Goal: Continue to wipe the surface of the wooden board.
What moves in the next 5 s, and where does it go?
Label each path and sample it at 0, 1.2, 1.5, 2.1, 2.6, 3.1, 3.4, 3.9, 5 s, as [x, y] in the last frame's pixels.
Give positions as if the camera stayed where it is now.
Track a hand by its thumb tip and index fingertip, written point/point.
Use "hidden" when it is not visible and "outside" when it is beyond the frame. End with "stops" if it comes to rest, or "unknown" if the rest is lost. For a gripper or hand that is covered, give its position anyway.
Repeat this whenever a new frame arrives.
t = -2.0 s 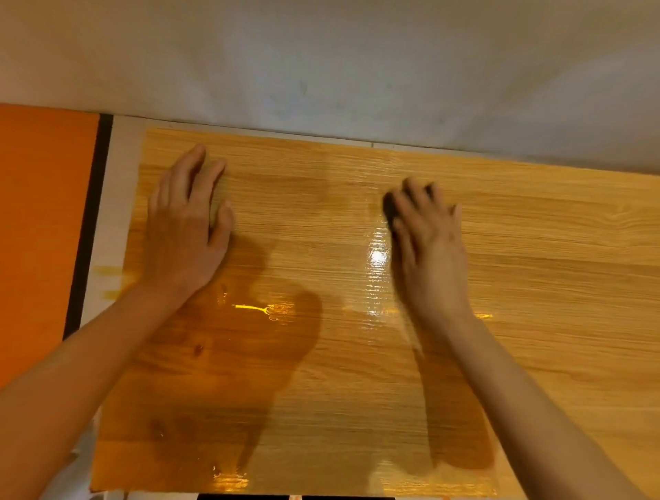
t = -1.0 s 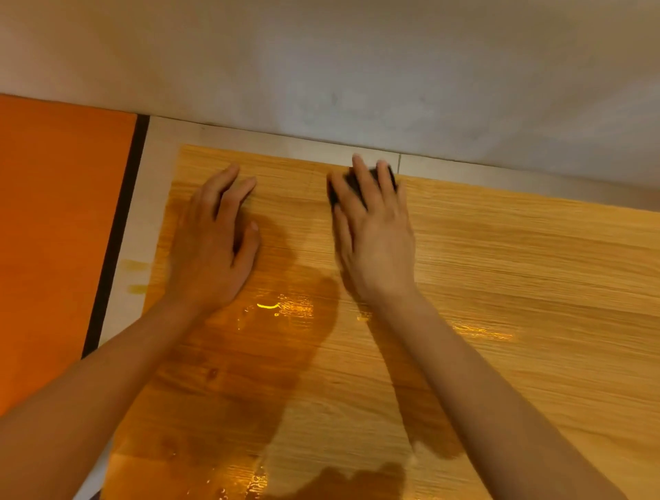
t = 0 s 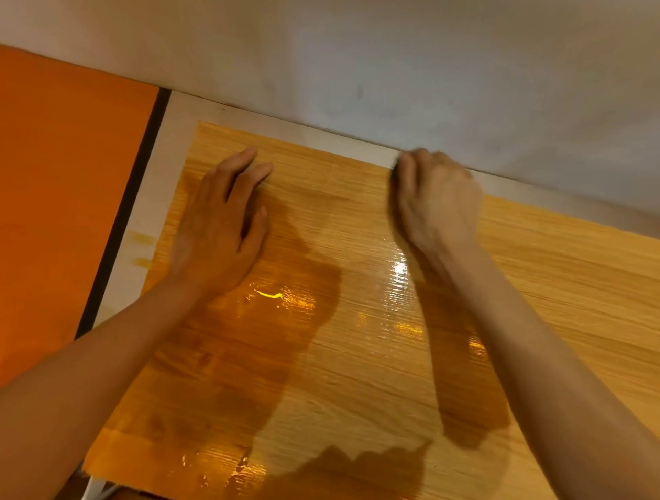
dark gray cleaning cloth: [402, 165] hidden hidden [258, 225] [220, 197] [216, 170] [181, 207] [173, 194] [159, 214]
left hand: [263, 203]/[262, 163] [203, 279]/[198, 233] [204, 281]/[202, 234] [201, 281]/[198, 233] [203, 282]/[199, 234] [186, 305]/[163, 250] [173, 339]/[149, 293] [174, 329]/[148, 286] [174, 331]/[147, 285]
right hand: [411, 148]/[412, 166] [227, 94]/[252, 124] [190, 106]/[209, 120] [243, 256]/[238, 221] [212, 230]/[205, 194] [212, 196]/[205, 163] [182, 235]/[167, 202] [164, 209]/[164, 200] [143, 216]/[168, 218]

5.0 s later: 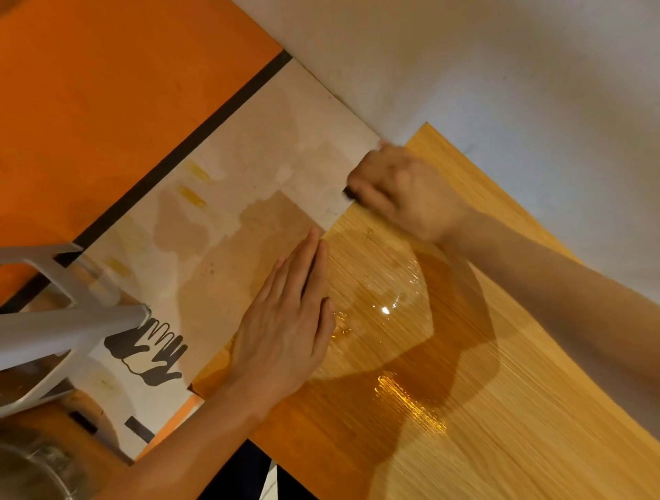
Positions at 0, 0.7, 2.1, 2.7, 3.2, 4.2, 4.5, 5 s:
dark gray cleaning cloth: [359, 183] [364, 187] [476, 240] [456, 378] [429, 408] [338, 396] [412, 321] [360, 300]
left hand: [329, 294]/[319, 240] [313, 335]/[295, 278] [313, 331]/[291, 276] [314, 329]/[292, 273] [313, 335]/[292, 278] [254, 380]/[229, 326] stops
right hand: [354, 180]/[354, 189] [346, 207]/[345, 181] [464, 249]/[468, 218] [446, 404]/[435, 361] [415, 433]/[407, 392] [323, 418]/[321, 374] [399, 329]/[411, 294] [346, 310]/[351, 272]

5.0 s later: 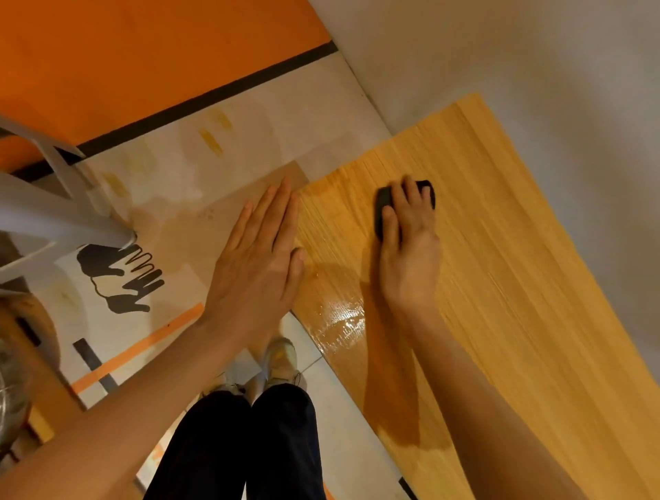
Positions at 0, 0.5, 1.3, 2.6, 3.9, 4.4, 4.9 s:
dark gray cleaning cloth: [403, 204] [358, 185] [355, 162] [259, 232] [329, 324] [437, 469] [518, 489]
left hand: [299, 240]/[289, 188] [274, 259]/[246, 210] [271, 259]/[219, 221] [225, 264]/[237, 223] [264, 304]/[274, 248] [345, 355]/[345, 300] [507, 451]/[527, 442]
right hand: [391, 206]/[399, 181] [347, 196]/[347, 167] [348, 146]/[340, 156] [238, 245]/[258, 202] [306, 350]/[323, 309] [413, 443]/[436, 422] [566, 485]/[508, 440]

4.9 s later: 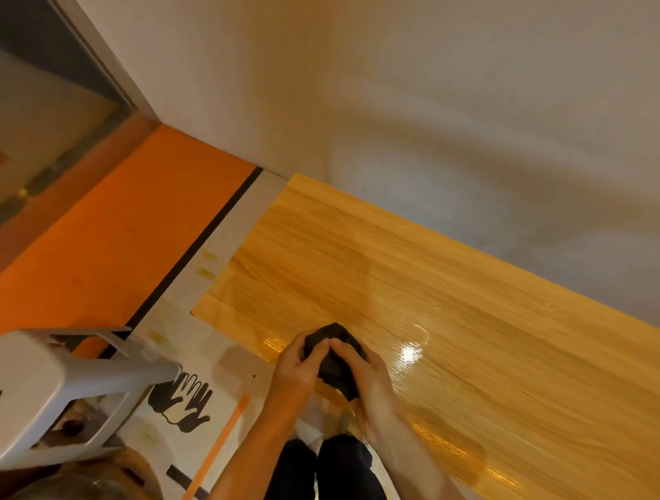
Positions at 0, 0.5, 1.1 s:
dark gray cleaning cloth: [334, 357] [315, 350] [318, 326]
left hand: [327, 342]/[332, 333] [318, 337]/[314, 310] [314, 322]/[325, 294]
right hand: [333, 338]/[331, 338] [323, 357]/[340, 344] [319, 340]/[333, 328]

